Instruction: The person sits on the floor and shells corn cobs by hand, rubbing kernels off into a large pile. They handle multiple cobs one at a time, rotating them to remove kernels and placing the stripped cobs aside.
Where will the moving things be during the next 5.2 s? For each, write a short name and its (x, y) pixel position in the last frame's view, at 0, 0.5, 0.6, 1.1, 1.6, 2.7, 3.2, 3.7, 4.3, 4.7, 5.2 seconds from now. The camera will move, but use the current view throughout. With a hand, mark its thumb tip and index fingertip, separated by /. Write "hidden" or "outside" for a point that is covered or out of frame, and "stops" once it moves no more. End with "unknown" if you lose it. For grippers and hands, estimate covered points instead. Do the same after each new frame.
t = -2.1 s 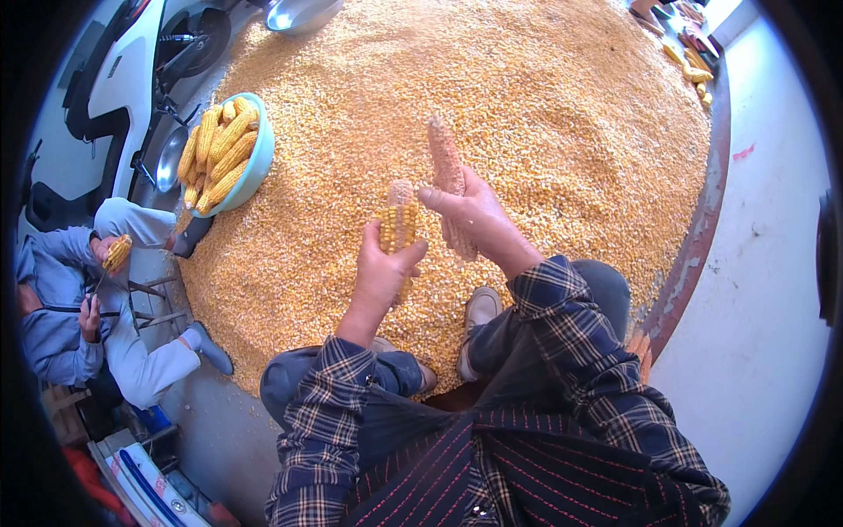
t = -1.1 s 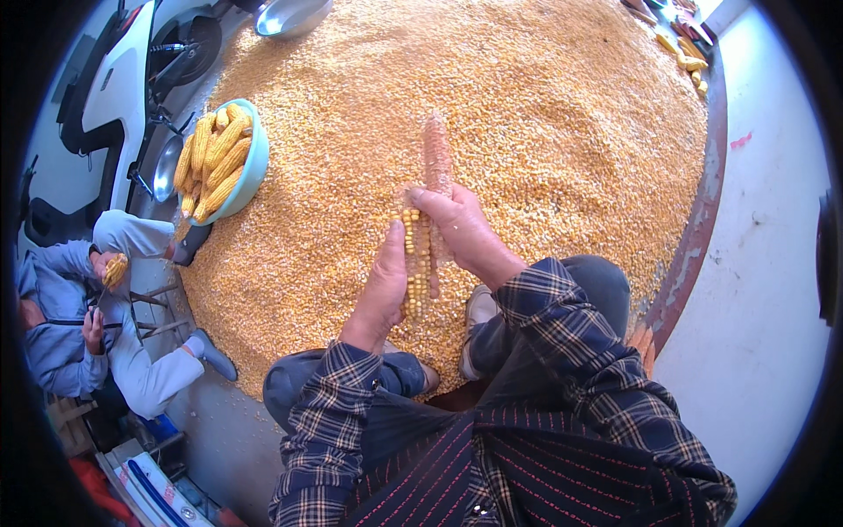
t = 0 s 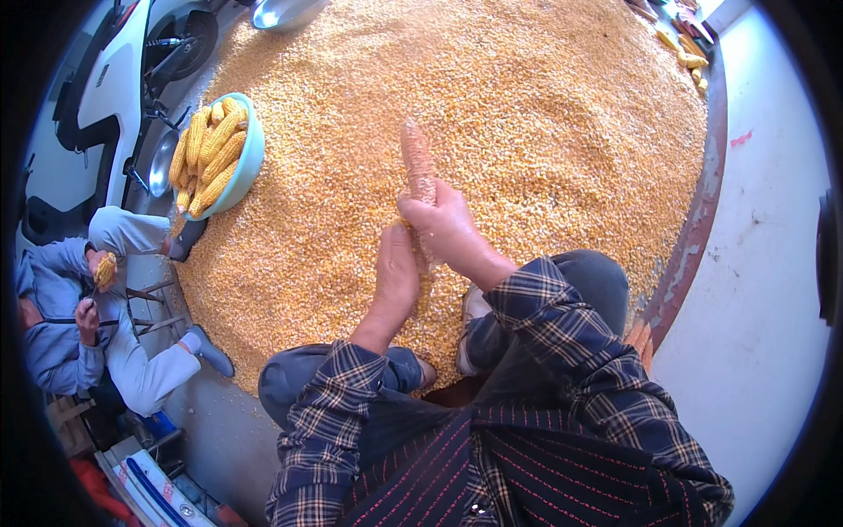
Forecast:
bare pinkish corn cob: (423, 187) (421, 191) (422, 191) (437, 183) (444, 176) (426, 185) (431, 180) (428, 180) (438, 175) (413, 189) (401, 195)
partly shelled corn cob: (418, 253) (416, 253) (416, 253) (417, 244) (415, 242) (417, 255) (419, 247) (418, 247) (407, 239) (392, 235) (390, 236)
left hand: (396, 226)/(416, 231) (391, 224)/(415, 222) (394, 223)/(415, 224) (403, 223)/(418, 230) (397, 224)/(405, 226) (399, 225)/(415, 235) (404, 226)/(417, 233) (399, 222)/(420, 231) (381, 219)/(416, 227) (362, 211)/(403, 213) (358, 206)/(400, 203)
right hand: (402, 200)/(406, 197) (402, 200)/(403, 204) (404, 196)/(407, 204) (416, 184)/(416, 194) (426, 172)/(419, 180) (406, 194)/(409, 196) (411, 188)/(413, 192) (410, 193)/(421, 192) (414, 183)/(414, 185) (395, 210)/(390, 191) (384, 224)/(382, 197)

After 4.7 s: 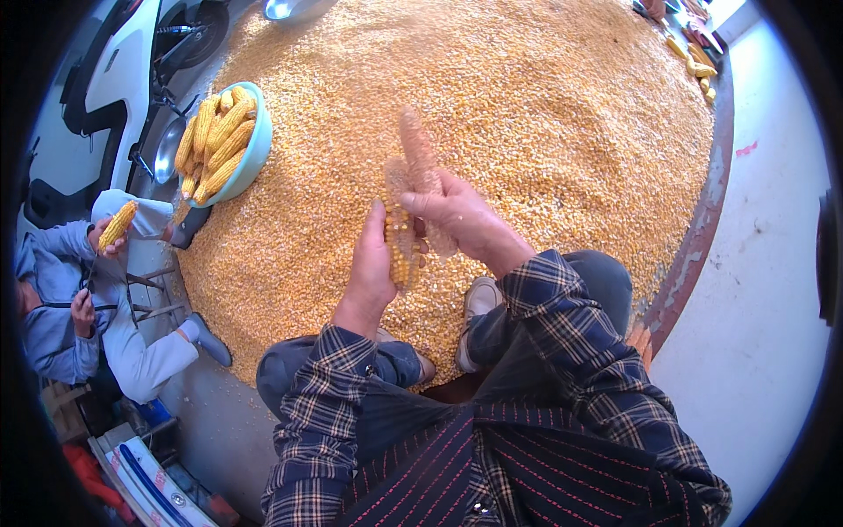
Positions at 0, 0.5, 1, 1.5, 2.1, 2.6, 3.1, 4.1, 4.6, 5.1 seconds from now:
bare pinkish corn cob: (424, 180) (412, 186) (434, 175) (437, 173) (441, 175) (421, 183) (449, 165) (420, 200) (408, 207) (423, 209)
partly shelled corn cob: (400, 227) (399, 227) (406, 224) (419, 232) (419, 232) (404, 231) (405, 218) (368, 215) (364, 239) (377, 238)
left hand: (372, 201)/(413, 205) (369, 196)/(410, 195) (386, 202)/(408, 201) (396, 208)/(416, 214) (396, 206)/(410, 214) (373, 197)/(410, 202) (417, 217)/(408, 199) (356, 197)/(356, 192) (343, 195)/(345, 206) (362, 202)/(360, 204)
right hand: (405, 200)/(401, 182) (395, 214)/(393, 187) (415, 191)/(410, 172) (413, 185)/(420, 177) (419, 183)/(419, 180) (398, 207)/(401, 183) (426, 175)/(422, 165) (399, 209)/(401, 204) (390, 216)/(388, 214) (404, 207)/(395, 218)

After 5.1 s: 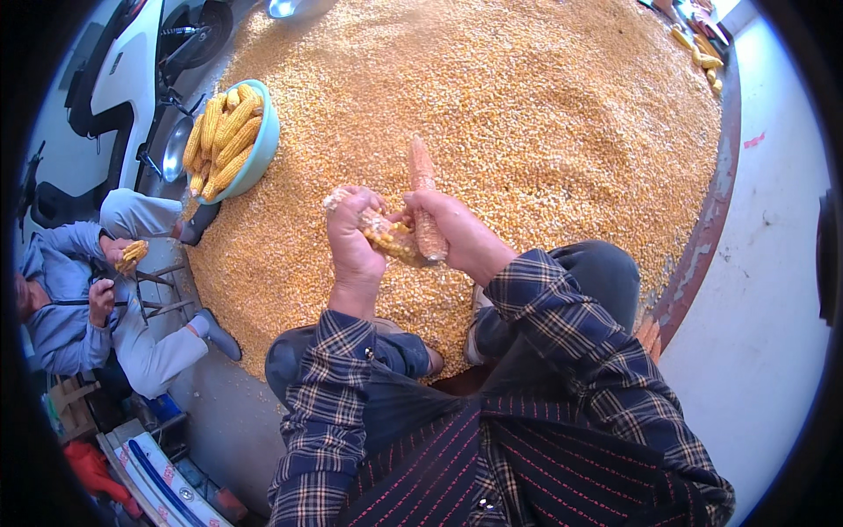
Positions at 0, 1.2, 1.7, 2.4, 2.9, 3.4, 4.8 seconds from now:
bare pinkish corn cob: (425, 200) (415, 199) (423, 204) (407, 215) (407, 197) (423, 208) (428, 198)
partly shelled corn cob: (379, 229) (354, 233) (364, 235) (360, 237) (359, 221) (389, 238) (400, 239)
left hand: (364, 193)/(363, 196) (324, 190)/(330, 202) (341, 193)/(344, 208) (337, 195)/(341, 207) (315, 183)/(328, 193) (368, 192)/(366, 206) (379, 193)/(386, 199)
right hand: (407, 198)/(398, 210) (398, 202)/(395, 207) (409, 197)/(396, 206) (391, 214)/(382, 221) (390, 209)/(389, 201) (406, 198)/(399, 208) (412, 190)/(405, 204)

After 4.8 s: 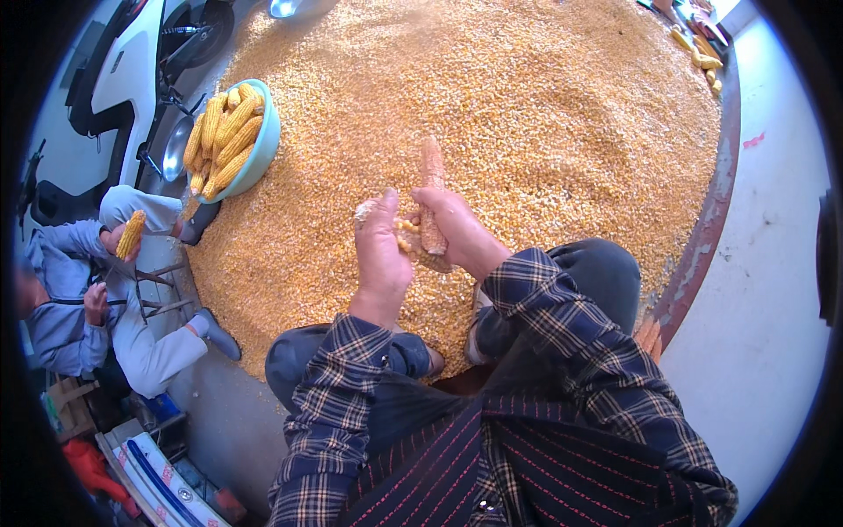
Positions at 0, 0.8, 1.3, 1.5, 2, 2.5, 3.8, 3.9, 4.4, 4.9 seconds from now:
bare pinkish corn cob: (432, 196) (434, 182) (442, 183) (420, 194) (413, 197) (419, 214) (431, 188) (431, 185) (426, 198) (421, 205)
partly shelled corn cob: (404, 236) (411, 241) (417, 239) (413, 240) (362, 227) (375, 225) (359, 217) (358, 219) (372, 223) (375, 224)
left hand: (384, 190)/(391, 196) (369, 189)/(403, 187) (374, 186)/(403, 186) (373, 184)/(401, 186) (294, 193)/(324, 200) (361, 177)/(364, 199) (317, 184)/(331, 196) (317, 182)/(330, 194) (351, 182)/(360, 200) (373, 186)/(370, 197)
right hand: (416, 188)/(410, 202) (418, 184)/(416, 192) (421, 179)/(419, 190) (408, 188)/(410, 199) (399, 209)/(399, 211) (400, 217)/(393, 225) (411, 182)/(412, 186) (410, 185)/(409, 190) (406, 197)/(400, 207) (404, 195)/(394, 206)

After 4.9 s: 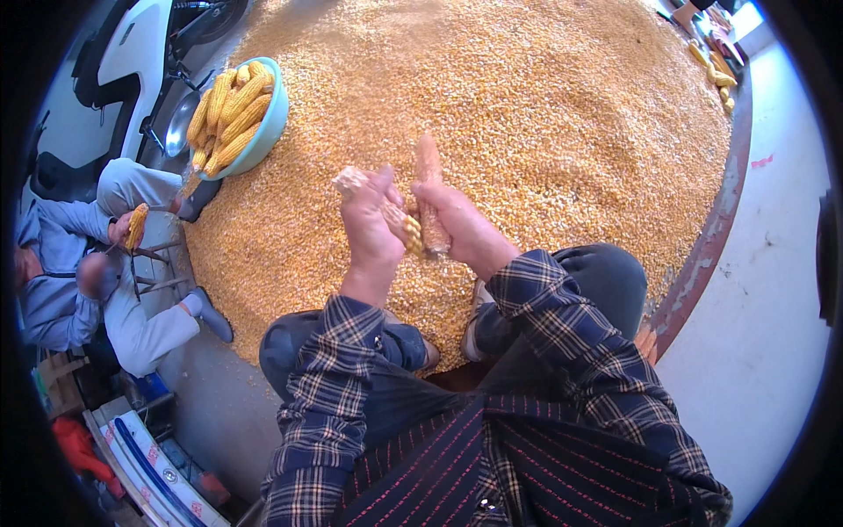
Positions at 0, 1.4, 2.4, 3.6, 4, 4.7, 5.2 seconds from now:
bare pinkish corn cob: (431, 195) (436, 192) (424, 196) (440, 174) (423, 204) (430, 188) (431, 183)
partly shelled corn cob: (383, 211) (383, 217) (365, 208) (383, 202) (384, 206) (398, 186) (398, 190)
left hand: (385, 172)/(381, 183) (358, 165)/(370, 186) (329, 164)/(342, 183) (365, 169)/(372, 177) (337, 156)/(360, 154) (366, 166)/(383, 169) (374, 163)/(382, 158)
right hand: (415, 183)/(404, 194) (416, 187)/(415, 200) (407, 198)/(407, 200) (421, 175)/(420, 183) (408, 201)/(389, 215) (424, 186)/(395, 200) (415, 194)/(395, 193)

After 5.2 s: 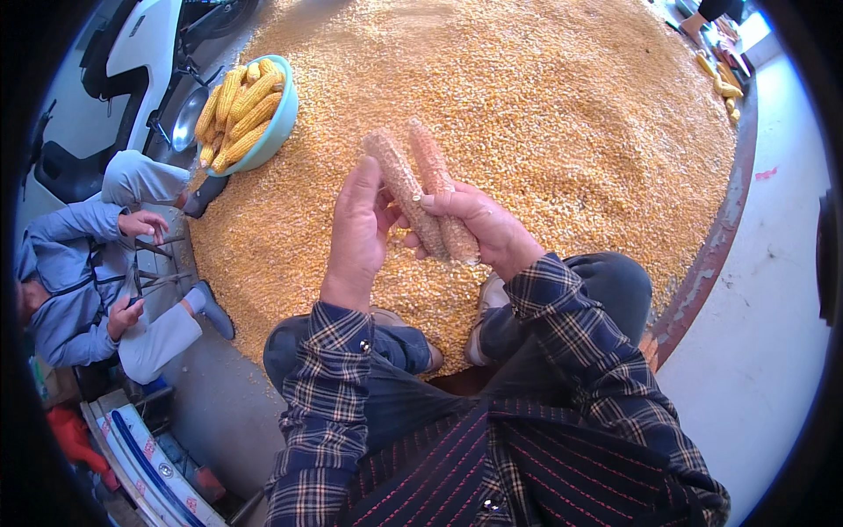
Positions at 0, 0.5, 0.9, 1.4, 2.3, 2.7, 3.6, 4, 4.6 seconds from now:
bare pinkish corn cob: (441, 190) (449, 182) (452, 184) (446, 187) (602, 146) (666, 326) (686, 313) (580, 130) (502, 157)
partly shelled corn cob: (408, 195) (411, 184) (422, 184) (417, 188) (574, 140) hidden hidden hidden hidden
yellow corn ear with stripped rows: (156, 237) (156, 237) (156, 237) (156, 237) (156, 237) (156, 237) (156, 237) (261, 224) (415, 174)
left hand: (385, 167)/(393, 163) (402, 174)/(410, 169) (398, 175)/(410, 173) (384, 173)/(410, 173) (399, 181)/(408, 185) (440, 196)/(445, 201) (444, 227)/(440, 231) (410, 219)/(387, 217) (431, 207)/(434, 212)
right hand: (426, 200)/(405, 198) (429, 191)/(422, 179) (436, 189)/(412, 184) (427, 194)/(408, 191) (583, 150)/(564, 137) (664, 309)/(678, 305) (678, 301)/(683, 297) (560, 150)/(567, 144) (480, 176)/(491, 168)

